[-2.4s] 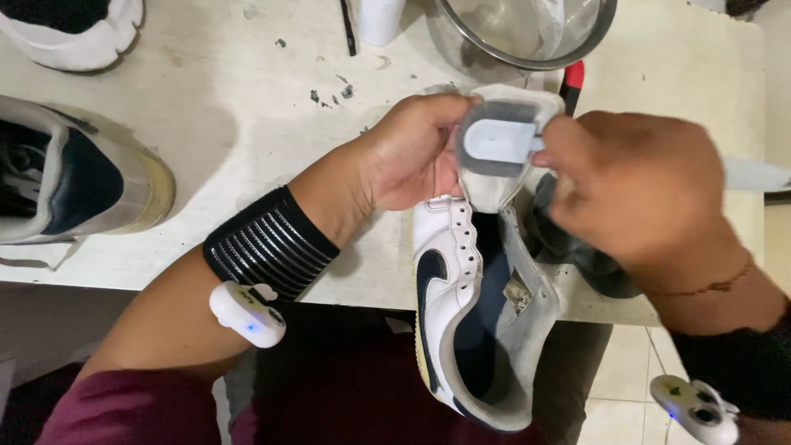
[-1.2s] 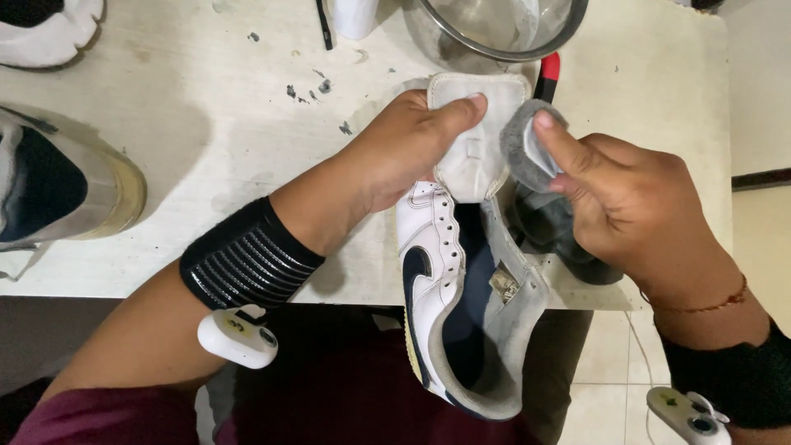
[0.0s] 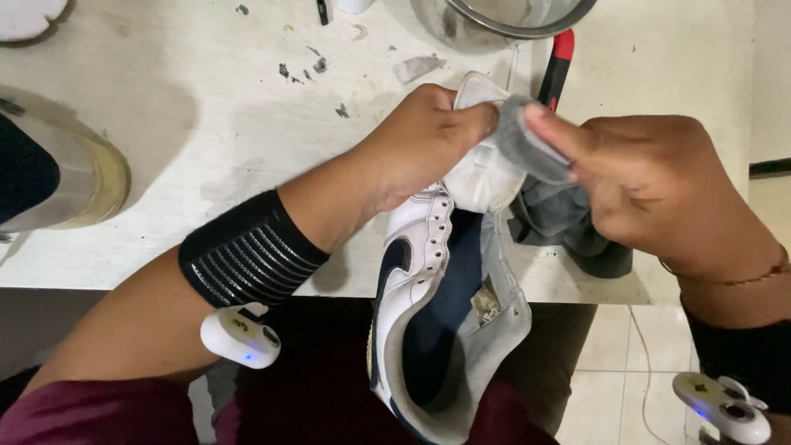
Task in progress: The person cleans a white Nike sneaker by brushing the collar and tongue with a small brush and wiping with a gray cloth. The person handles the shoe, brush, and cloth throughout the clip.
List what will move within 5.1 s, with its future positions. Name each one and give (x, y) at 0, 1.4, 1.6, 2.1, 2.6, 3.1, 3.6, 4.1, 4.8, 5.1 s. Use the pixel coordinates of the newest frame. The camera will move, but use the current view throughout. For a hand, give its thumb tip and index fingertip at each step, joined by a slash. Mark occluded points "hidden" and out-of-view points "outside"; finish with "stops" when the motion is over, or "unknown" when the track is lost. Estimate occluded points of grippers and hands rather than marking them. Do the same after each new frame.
white and navy Nike sneaker: (450, 266) (430, 281) (420, 283) (424, 271) (430, 267) stops
gray long-handled padded brush: (556, 152) (605, 164) (614, 153) (675, 159) (655, 205) (671, 202) (682, 191) (663, 214) (659, 216) (650, 219)
left hand: (494, 110)/(460, 127) (519, 134)/(486, 165) (515, 137)/(474, 159) (580, 152)/(543, 165) (593, 160)/(541, 174) (589, 154)/(543, 174) (590, 152)/(537, 169) (581, 150)/(540, 166) (575, 136)/(534, 156) (575, 133)/(530, 145)
right hand: (599, 161)/(542, 146) (541, 176)/(505, 184) (544, 159)/(515, 168) (589, 175)/(579, 175) (577, 217)/(564, 211) (580, 214)/(580, 204) (590, 196)/(587, 186) (595, 213)/(570, 208) (578, 215)/(574, 210) (579, 214)/(577, 201)

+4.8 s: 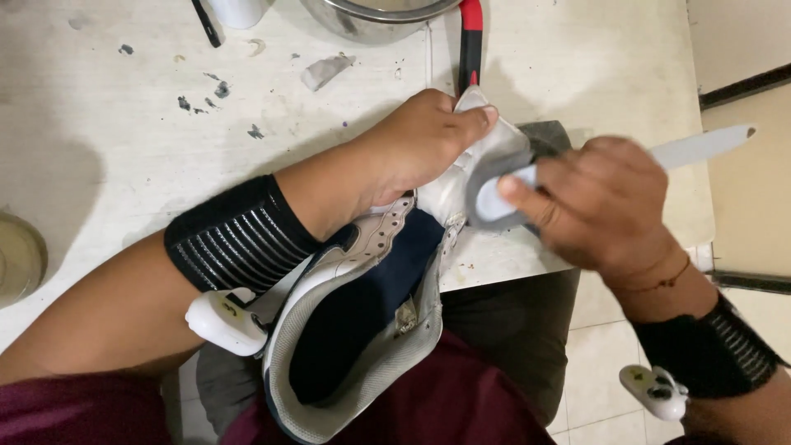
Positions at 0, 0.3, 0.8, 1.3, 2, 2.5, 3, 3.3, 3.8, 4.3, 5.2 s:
gray long-handled padded brush: (587, 172) (581, 176) (587, 163) (595, 152) (575, 179) (577, 170) (604, 136) (611, 135) (594, 156) (593, 177) (594, 169)
left hand: (494, 106)/(463, 132) (492, 103)/(461, 121) (492, 103)/(467, 129) (493, 102)/(469, 130) (494, 105)/(461, 127) (498, 107)/(472, 133) (494, 103)/(469, 127) (502, 110)/(482, 135) (506, 114)/(476, 134) (509, 115)/(496, 153) (511, 120)/(486, 153)
right hand: (514, 185)/(502, 182) (515, 183)/(506, 172) (524, 166)/(504, 167) (537, 158)/(512, 159) (505, 190)/(484, 181) (502, 174)/(496, 171) (511, 164)/(516, 149) (536, 151)/(519, 144) (525, 169)/(507, 169) (509, 192)/(522, 164) (543, 165)/(513, 169)

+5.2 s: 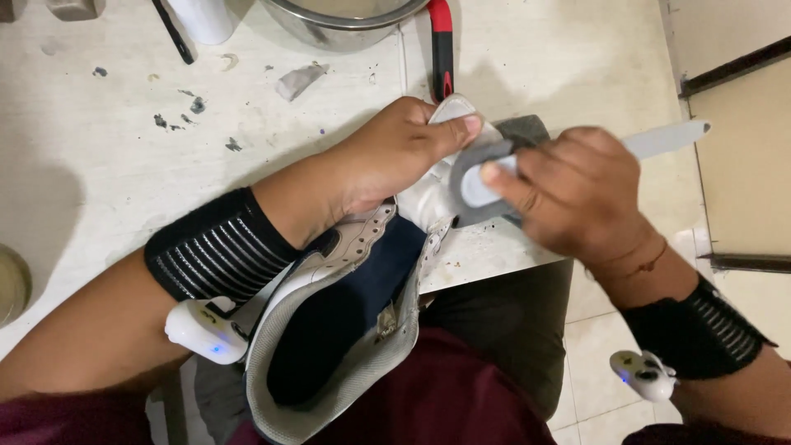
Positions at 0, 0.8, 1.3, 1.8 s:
gray long-handled padded brush: (562, 162) (565, 159) (755, 56) (670, 114)
left hand: (480, 119)/(460, 153) (481, 115)/(459, 142) (479, 110)/(465, 133) (485, 112)/(483, 136)
right hand: (514, 161)/(485, 167) (508, 159)/(492, 154) (719, 81)/(706, 62) (645, 135)/(683, 93)

